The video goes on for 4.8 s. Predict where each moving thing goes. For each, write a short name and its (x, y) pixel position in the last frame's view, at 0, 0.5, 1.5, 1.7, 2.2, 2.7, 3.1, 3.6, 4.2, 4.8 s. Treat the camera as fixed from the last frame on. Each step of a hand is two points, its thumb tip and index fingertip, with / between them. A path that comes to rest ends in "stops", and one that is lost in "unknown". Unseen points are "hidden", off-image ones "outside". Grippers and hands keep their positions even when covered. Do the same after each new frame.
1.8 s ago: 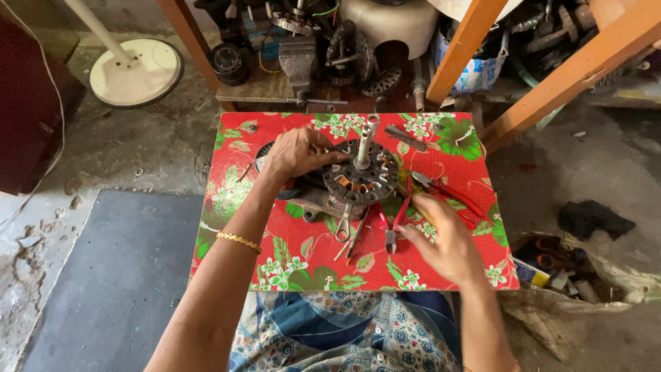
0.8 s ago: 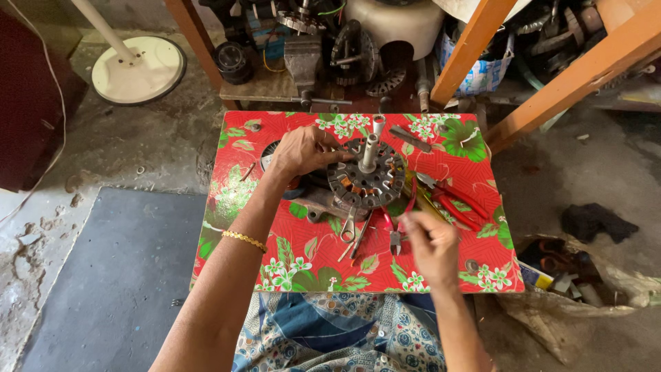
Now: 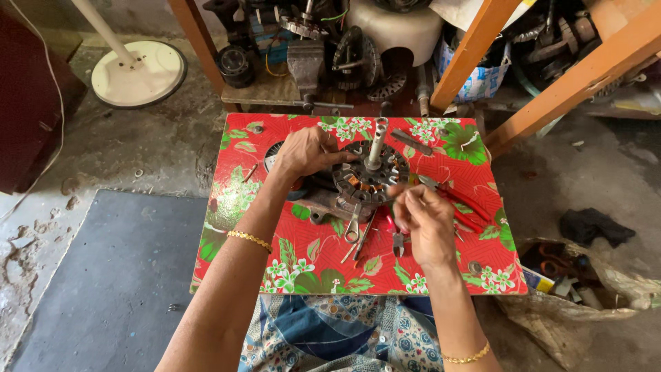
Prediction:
right hand: (410, 196)/(404, 203) (408, 185)/(402, 196) (354, 235)/(354, 241) (358, 234)/(356, 241) (445, 222)/(439, 227) (399, 210)/(403, 204) (410, 201)/(400, 204) (372, 230)/(366, 228) (409, 233)/(427, 207) (419, 198)/(410, 202)

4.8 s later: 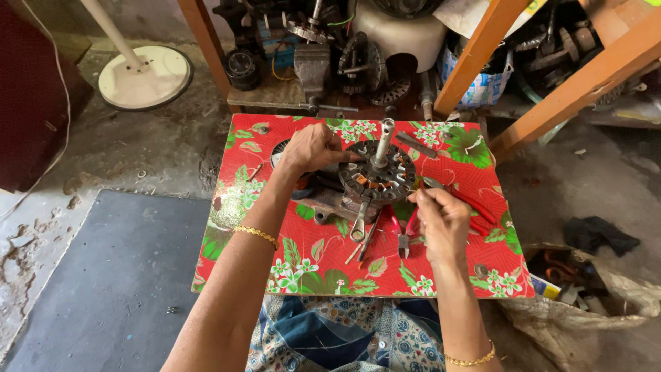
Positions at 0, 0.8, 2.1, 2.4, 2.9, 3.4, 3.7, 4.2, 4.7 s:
left hand: (355, 161)/(333, 158) (353, 155)/(351, 142) stops
right hand: (423, 196)/(414, 201) (416, 208)/(423, 194) (419, 193)/(414, 196) (412, 188)/(406, 192) (424, 197)/(419, 199) (416, 210)/(412, 212) (407, 210)/(406, 211) (404, 206)/(404, 203) (403, 200)/(402, 201)

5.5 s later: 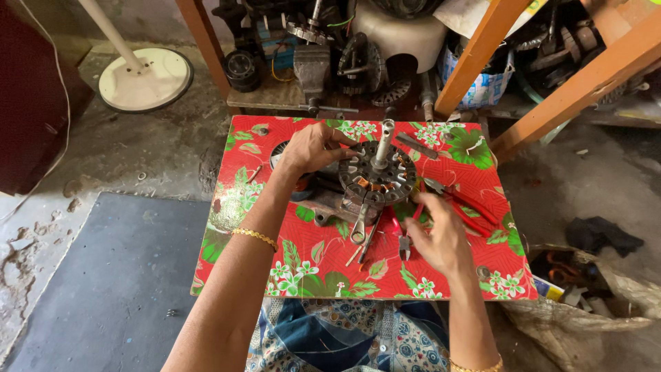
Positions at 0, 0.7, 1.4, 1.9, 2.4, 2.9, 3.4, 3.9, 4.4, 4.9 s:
spool of copper wire: (285, 163) (285, 163) (285, 163) (338, 166) (409, 227) (397, 175) (374, 169) (357, 196) (396, 244) (374, 170)
left hand: (353, 155)/(352, 142) (353, 156)/(351, 141) (344, 163)/(336, 126) (315, 192)/(311, 140) (329, 268)/(341, 200) (320, 229)/(321, 172) (314, 237)/(305, 180) (333, 247)/(343, 194) (323, 289)/(346, 228) (316, 226)/(297, 168)
right hand: (411, 217)/(417, 198) (420, 188)/(414, 191) (433, 219)/(439, 210) (305, 231)/(321, 203) (381, 190)/(378, 202) (365, 212)/(367, 216) (346, 257)/(352, 253) (375, 237)/(372, 238) (392, 211)/(391, 217) (371, 256)/(357, 247)

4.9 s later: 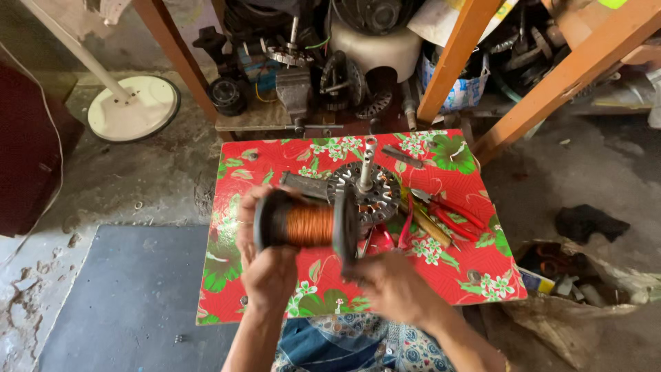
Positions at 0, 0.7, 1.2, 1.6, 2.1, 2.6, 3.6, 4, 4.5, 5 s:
spool of copper wire: (307, 224) (268, 197) (266, 185) stops
left hand: (293, 250)/(271, 197) (279, 214)/(281, 173) (310, 182)/(286, 148) (340, 157)/(336, 148) (337, 158)/(331, 158) stops
right hand: (352, 269)/(338, 262) (355, 249)/(354, 249) (354, 253)/(359, 249) (373, 224)/(377, 221) (396, 196)/(391, 202) (385, 246)/(380, 250) (399, 196)/(397, 201) (401, 206)/(397, 207) (388, 236)/(383, 243) (372, 222)/(372, 221)

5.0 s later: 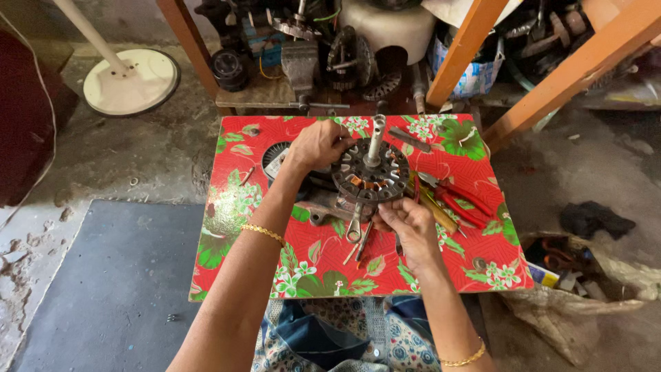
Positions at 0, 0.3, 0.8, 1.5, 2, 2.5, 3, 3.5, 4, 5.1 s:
round motor stator with shaft, clamped in a vise: (371, 169) (371, 169) (371, 169) (371, 169) (371, 169) (371, 169) (371, 169) (371, 169) (376, 169) (363, 155)
left hand: (352, 143)/(347, 143) (352, 142)/(347, 142) (354, 144)/(350, 141) (362, 160)/(360, 135) (362, 161)/(358, 138) (362, 160)/(359, 138) (362, 160)/(358, 138) (361, 161)/(359, 139) (366, 158)/(355, 141) (351, 143)/(340, 132)
right hand: (385, 212)/(384, 211) (417, 196)/(414, 202) (414, 213)/(406, 215) (409, 208)/(405, 208) (383, 235)/(384, 240) (393, 216)/(395, 211) (403, 202)/(403, 209) (399, 252)/(404, 254) (426, 185)/(403, 182) (403, 135)/(415, 130)

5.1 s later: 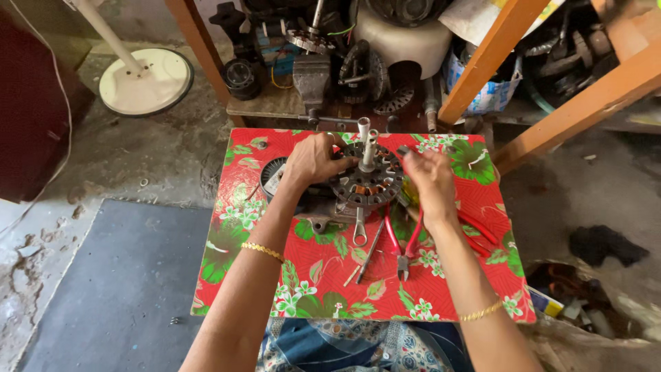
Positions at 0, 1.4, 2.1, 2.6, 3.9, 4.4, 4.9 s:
right hand: (407, 158)/(420, 151) (408, 179)/(413, 182) (425, 192)/(425, 186) (396, 201)/(407, 171) (409, 194)/(412, 174) (407, 186)/(408, 188) (412, 183)/(413, 186)

